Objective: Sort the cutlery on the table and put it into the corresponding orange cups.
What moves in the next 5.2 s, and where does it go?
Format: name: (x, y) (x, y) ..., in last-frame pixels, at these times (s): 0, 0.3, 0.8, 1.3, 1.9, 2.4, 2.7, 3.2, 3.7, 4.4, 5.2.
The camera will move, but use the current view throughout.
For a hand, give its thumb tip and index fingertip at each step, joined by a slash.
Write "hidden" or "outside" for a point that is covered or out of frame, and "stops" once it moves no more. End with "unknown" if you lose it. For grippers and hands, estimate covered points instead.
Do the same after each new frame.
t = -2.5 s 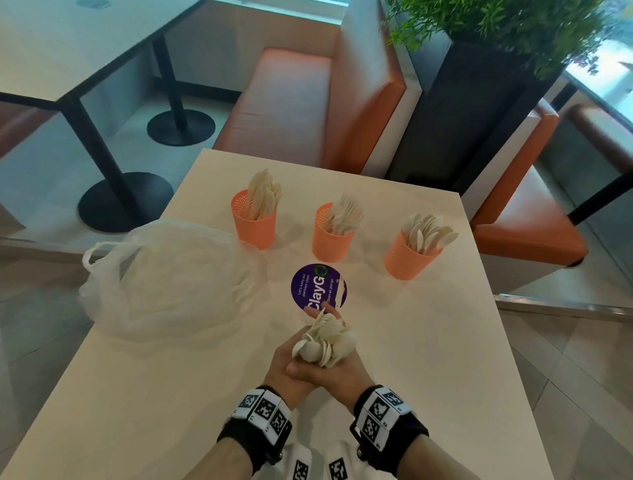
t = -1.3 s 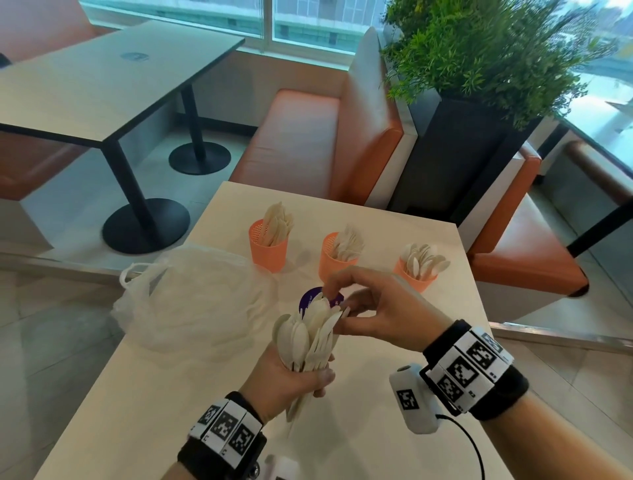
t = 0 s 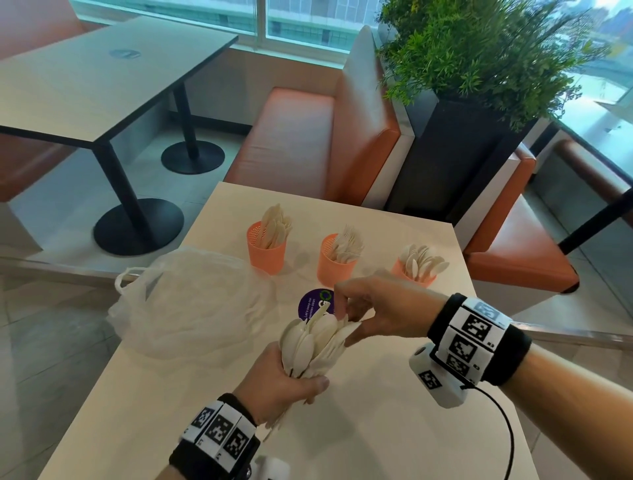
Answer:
bunch of white plastic cutlery: (311, 351) (305, 354) (301, 351) (303, 355) (298, 346) (296, 345) (291, 342) (264, 332) (245, 323) (255, 317) (270, 338)
white plastic knife: hidden hidden hidden (341, 357) (337, 344) (334, 345) (324, 342) (333, 324) (268, 223) hidden hidden
left hand: (329, 381)/(323, 376) (328, 384)/(321, 382) (324, 379)/(316, 376) (328, 386)/(331, 374) (326, 374)/(322, 371) (323, 371)/(322, 363) (321, 357)/(317, 356) (294, 343)/(298, 341) (276, 332)/(268, 347) (279, 330)/(268, 321) (292, 354)/(286, 348)
right hand: (343, 342)/(340, 317) (344, 330)/(343, 319) (333, 327)/(326, 312) (344, 323)/(336, 316) (342, 301)/(328, 301) (339, 308)/(323, 305) (335, 322)/(323, 309) (361, 289)/(358, 283) (287, 201)/(281, 198) (253, 263)/(232, 248) (293, 267)/(284, 264)

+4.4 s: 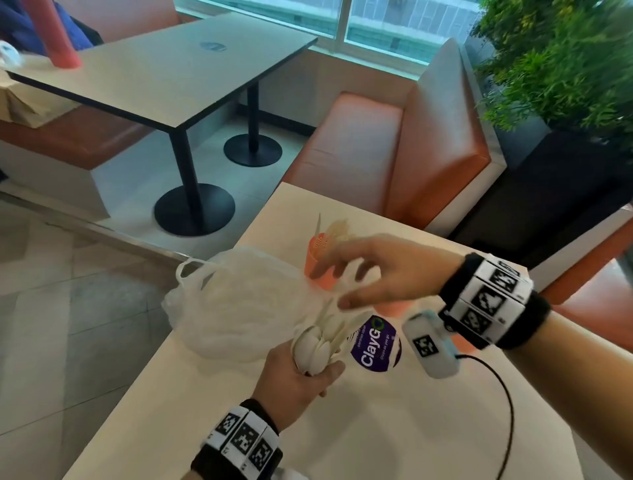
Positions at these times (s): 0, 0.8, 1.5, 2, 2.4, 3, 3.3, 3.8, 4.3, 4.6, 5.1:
bunch of white plastic cutlery: (316, 346) (335, 378) (303, 351) (308, 337) (354, 357) (403, 403) (401, 407) (399, 403) (373, 379) (335, 361) (303, 349)
white plastic knife: hidden (357, 342) (327, 246) hidden hidden hidden hidden hidden hidden hidden hidden
white plastic knife: hidden hidden hidden hidden hidden hidden hidden hidden hidden (409, 271) (329, 243)
white plastic fork: hidden hidden hidden hidden (380, 361) (423, 369) (417, 371) (413, 365) hidden hidden hidden
left hand: (340, 366)/(330, 353) (357, 403)/(352, 395) (344, 366)/(329, 362) (335, 355)/(324, 363) (384, 382)/(375, 390) (414, 438)/(409, 419) (402, 436)/(404, 428) (397, 441)/(415, 399) (382, 409)/(391, 397) (354, 385)/(358, 386) (323, 370)/(324, 364)
right hand: (333, 292)/(311, 271) (380, 308)/(369, 302) (334, 228)/(330, 226) (339, 297)/(355, 284) (389, 359)/(396, 344) (430, 370)/(420, 353) (420, 377)/(408, 363) (416, 374)/(396, 345) (390, 359)/(391, 352) (441, 238)/(445, 244) (340, 234)/(345, 237)

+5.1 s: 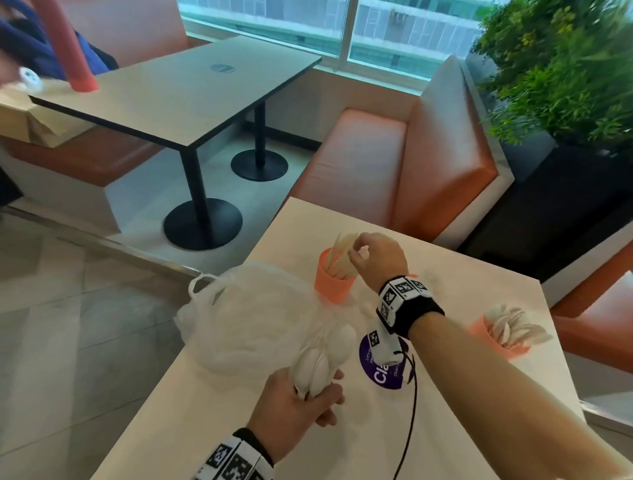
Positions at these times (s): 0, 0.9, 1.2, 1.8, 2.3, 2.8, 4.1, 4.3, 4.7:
bunch of white plastic cutlery: (318, 366) (362, 399) (377, 405) (396, 420) (399, 416) (380, 390) (398, 409) (394, 405) (399, 396)
white plastic fork: hidden (380, 364) (391, 371) (413, 385) (427, 373) (444, 277) hidden hidden hidden
white plastic fork: hidden hidden hidden hidden hidden hidden hidden (421, 377) (429, 356)
left hand: (340, 389)/(340, 382) (377, 421)/(379, 414) (392, 438)/(394, 432) (413, 458)/(403, 463) (416, 448)/(407, 449) (392, 412)/(394, 406) (424, 439)/(420, 431) (417, 432)/(415, 429) (414, 417)/(411, 420)
right hand: (352, 249)/(356, 251) (374, 383)/(351, 365) (388, 368)/(375, 364) (410, 378)/(400, 375) (415, 362)/(417, 346) (458, 252)/(463, 249) (418, 387)/(412, 385) (432, 350)/(428, 354) (444, 340)/(433, 323)

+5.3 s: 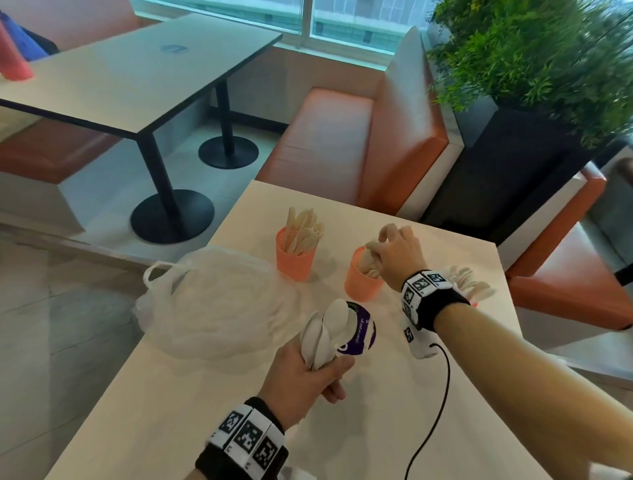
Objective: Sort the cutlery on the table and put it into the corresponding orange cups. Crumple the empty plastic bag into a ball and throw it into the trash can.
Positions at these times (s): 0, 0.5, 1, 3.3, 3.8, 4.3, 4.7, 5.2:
bunch of white plastic cutlery: (323, 337) (320, 348) (326, 372) hidden hidden (458, 289) stops
translucent white plastic bag: (216, 304) (216, 304) (216, 304) (216, 304) (216, 304) (216, 304) (216, 304) (246, 331)
left hand: (352, 358)/(337, 365) (348, 366)/(337, 362) (356, 389)/(353, 389) unknown
right hand: (374, 252)/(370, 245) (346, 332)/(335, 327) (348, 340)/(338, 342) unknown

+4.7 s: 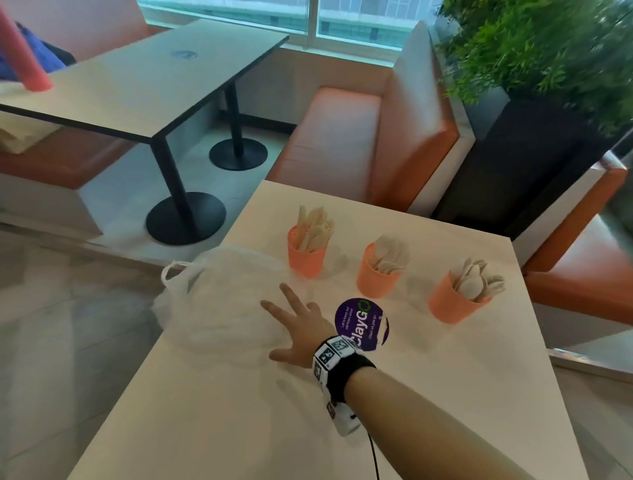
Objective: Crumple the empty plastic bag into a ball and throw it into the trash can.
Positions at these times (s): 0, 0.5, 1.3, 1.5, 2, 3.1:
translucent white plastic bag: (228, 304) (257, 328) (353, 406) (343, 421) (350, 399) (371, 417)

